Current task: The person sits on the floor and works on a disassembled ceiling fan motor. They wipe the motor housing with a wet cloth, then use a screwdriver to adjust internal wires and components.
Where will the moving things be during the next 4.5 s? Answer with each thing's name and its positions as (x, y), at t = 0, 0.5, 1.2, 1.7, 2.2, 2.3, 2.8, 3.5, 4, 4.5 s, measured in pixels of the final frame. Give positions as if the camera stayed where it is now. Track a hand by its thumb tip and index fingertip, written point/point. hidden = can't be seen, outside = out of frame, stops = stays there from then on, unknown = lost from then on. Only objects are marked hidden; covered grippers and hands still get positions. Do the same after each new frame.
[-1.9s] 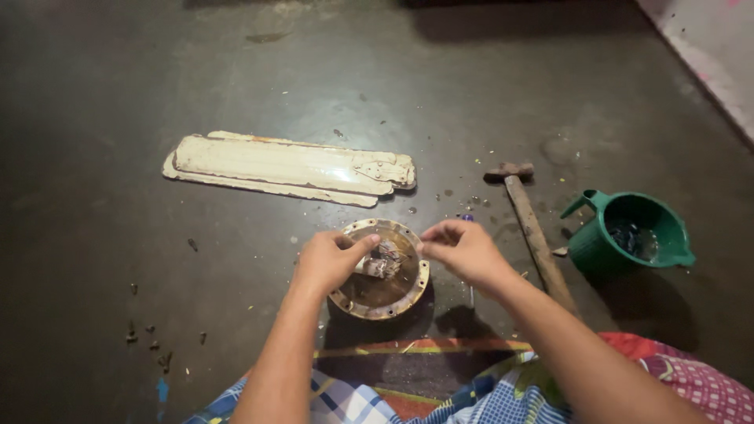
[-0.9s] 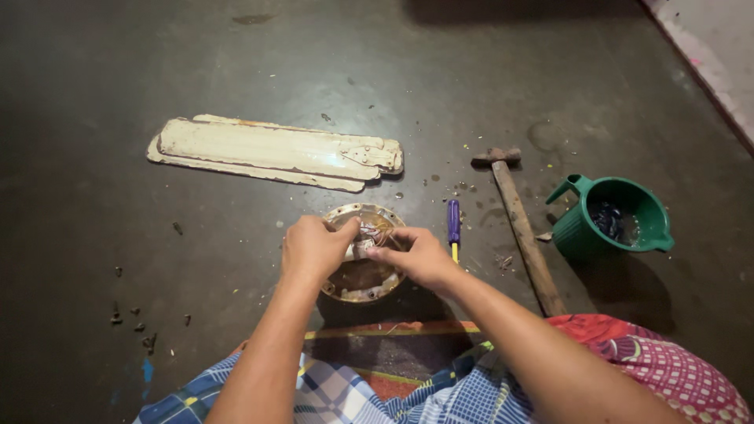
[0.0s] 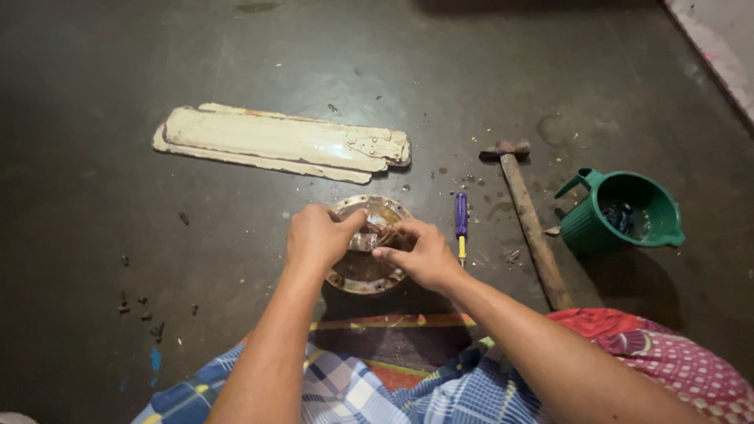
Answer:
left hand: (366, 213)/(340, 228) (366, 214)/(339, 225) (364, 218)/(370, 217) (366, 219)/(379, 211) (376, 225)/(373, 220) (374, 222)/(366, 220) (376, 215)/(373, 211) (377, 221)/(383, 212) stops
right hand: (380, 253)/(390, 243) (378, 254)/(389, 245) (405, 214)/(407, 221) (404, 216)/(402, 215) (406, 223)/(408, 219) (406, 217)/(403, 206) (395, 214)/(391, 214) (397, 212)/(391, 210) (397, 218)/(392, 217) (410, 217)/(408, 216)

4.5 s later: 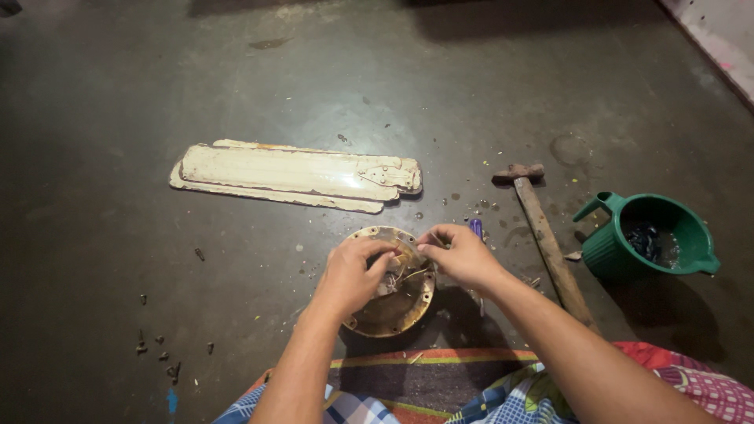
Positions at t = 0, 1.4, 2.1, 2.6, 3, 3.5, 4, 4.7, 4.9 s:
purple-handled screwdriver: (476, 228) (476, 228) (476, 228) (476, 228) (464, 240) (437, 201) (382, 230) (381, 237) (388, 233)
thin motor wires: (406, 267) (393, 277) (398, 274) (390, 281) stops
left hand: (388, 257)/(393, 249) (397, 263)/(397, 254) (398, 261)/(399, 252) (393, 256)/(392, 249) (394, 264)/(387, 255) (389, 266)/(379, 257) stops
right hand: (423, 249)/(420, 247) (404, 267)/(406, 256) (409, 249)/(407, 263) (448, 252)/(449, 247) (469, 257)/(484, 232) (444, 206)/(452, 184) (408, 237)/(414, 212) (414, 236)/(413, 217) (415, 237)/(423, 220)

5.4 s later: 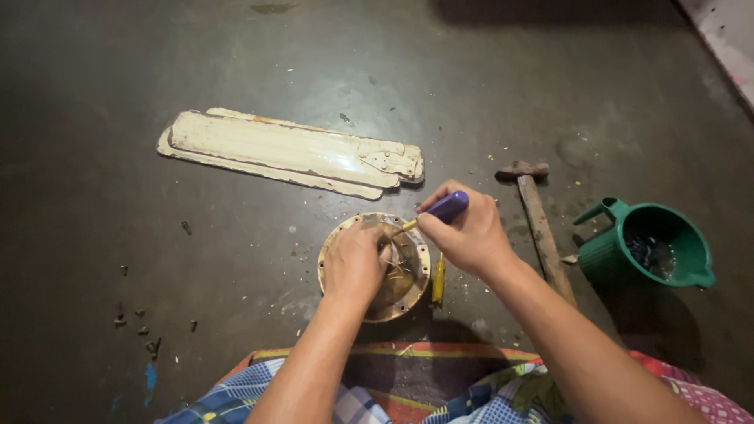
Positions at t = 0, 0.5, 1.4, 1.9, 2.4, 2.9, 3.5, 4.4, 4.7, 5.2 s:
purple-handled screwdriver: (434, 213) (446, 220) (439, 223) (447, 224) (441, 229) (444, 227) (432, 231) (423, 238) (428, 240) (449, 226)
thin motor wires: (397, 266) (399, 283) (403, 292) stops
left hand: (389, 251)/(385, 239) (395, 260)/(400, 248) (404, 269)/(405, 263) (404, 270)/(405, 262) (397, 260)/(401, 261) (396, 261)/(401, 262) (395, 261)/(399, 261) (393, 260)/(394, 261) (393, 260)/(392, 261) (395, 274)/(393, 265)
right hand: (424, 219)/(429, 215) (424, 233)/(420, 244) (463, 197)/(444, 214) (476, 203)/(452, 234) (463, 214)/(448, 242) (482, 214)/(458, 242) (467, 219)/(451, 245) (432, 243)/(428, 264) (437, 240)/(431, 263) (478, 206)/(458, 239)

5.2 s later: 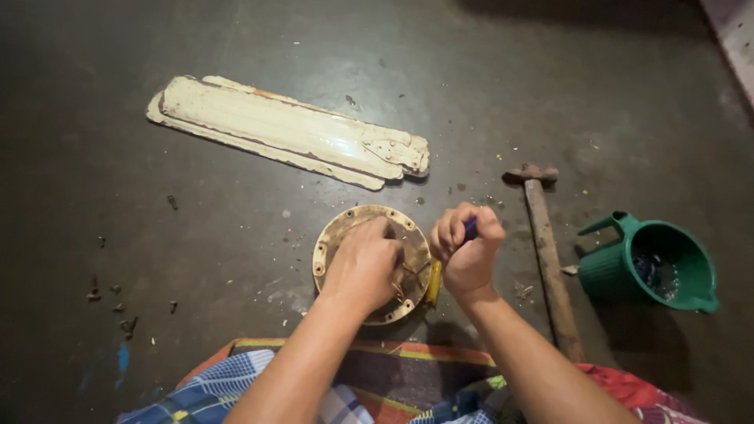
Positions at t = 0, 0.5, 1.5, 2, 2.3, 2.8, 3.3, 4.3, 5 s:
purple-handled screwdriver: (465, 232) (469, 238) (482, 231) (474, 223) (445, 232) hidden hidden hidden hidden
thin motor wires: (399, 287) (396, 282) (395, 266) (393, 263) (393, 262) (397, 258) (396, 253) (395, 258) (394, 265)
left hand: (394, 271)/(393, 262) (400, 270)/(385, 258) (389, 259)/(376, 251) (391, 260)/(376, 249) (390, 259)/(377, 251) (395, 250)/(378, 244) (393, 246)/(377, 244) (406, 244)/(403, 238) (402, 242)/(402, 238)
right hand: (489, 210)/(463, 242) (512, 201)/(473, 233) (518, 204)/(493, 230) (485, 193)/(474, 224) (429, 231)/(437, 229) (414, 249)/(409, 237) (416, 239)/(414, 235) (416, 238)/(416, 235) (428, 220)/(430, 220)

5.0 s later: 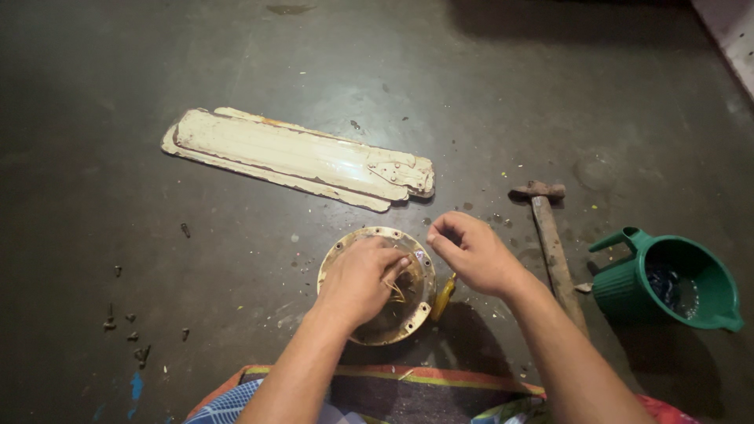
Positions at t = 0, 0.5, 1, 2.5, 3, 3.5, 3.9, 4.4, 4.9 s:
left hand: (405, 262)/(405, 258) (407, 262)/(404, 259) (402, 259)/(400, 257) (391, 249)/(392, 244) (389, 251)/(391, 247) (389, 250)/(393, 248) (390, 251)/(392, 249) (404, 271)/(391, 260) (399, 270)/(394, 261)
right hand: (430, 239)/(432, 239) (418, 252)/(419, 250) (426, 258)/(429, 253) (408, 254)/(413, 230) (407, 254)/(415, 230) (407, 256)/(414, 231) (409, 255)/(415, 230) (414, 248)/(409, 247) (418, 251)/(423, 244)

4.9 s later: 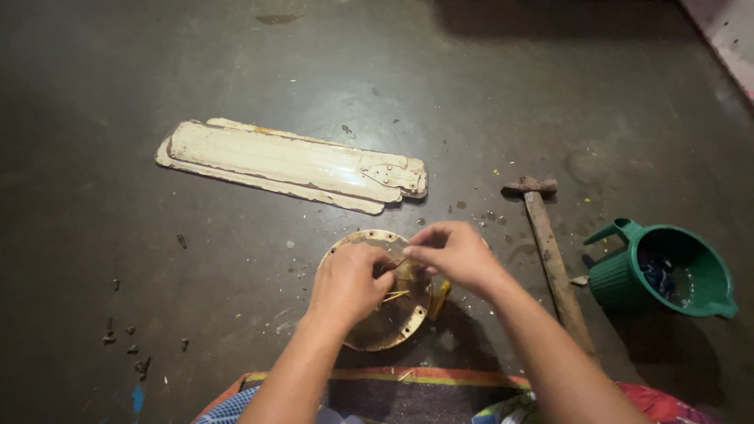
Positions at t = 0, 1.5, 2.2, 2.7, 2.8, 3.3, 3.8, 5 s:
purple-handled screwdriver: hidden (441, 252) (442, 257) (442, 258) (442, 258) (447, 264) (442, 272) (432, 227)
thin motor wires: (397, 283) (394, 300) (395, 299) (396, 290) (398, 291) (396, 298) stops
left hand: (394, 272)/(389, 264) (393, 278)/(385, 272) (396, 279)/(385, 273) (388, 270)/(377, 271) stops
right hand: (413, 252)/(417, 245) (458, 221)/(445, 247) (453, 237)/(445, 259) (455, 239)/(440, 260) (457, 235)/(439, 263) (461, 248)/(448, 267) (447, 254)/(435, 277) (453, 185)/(428, 214)

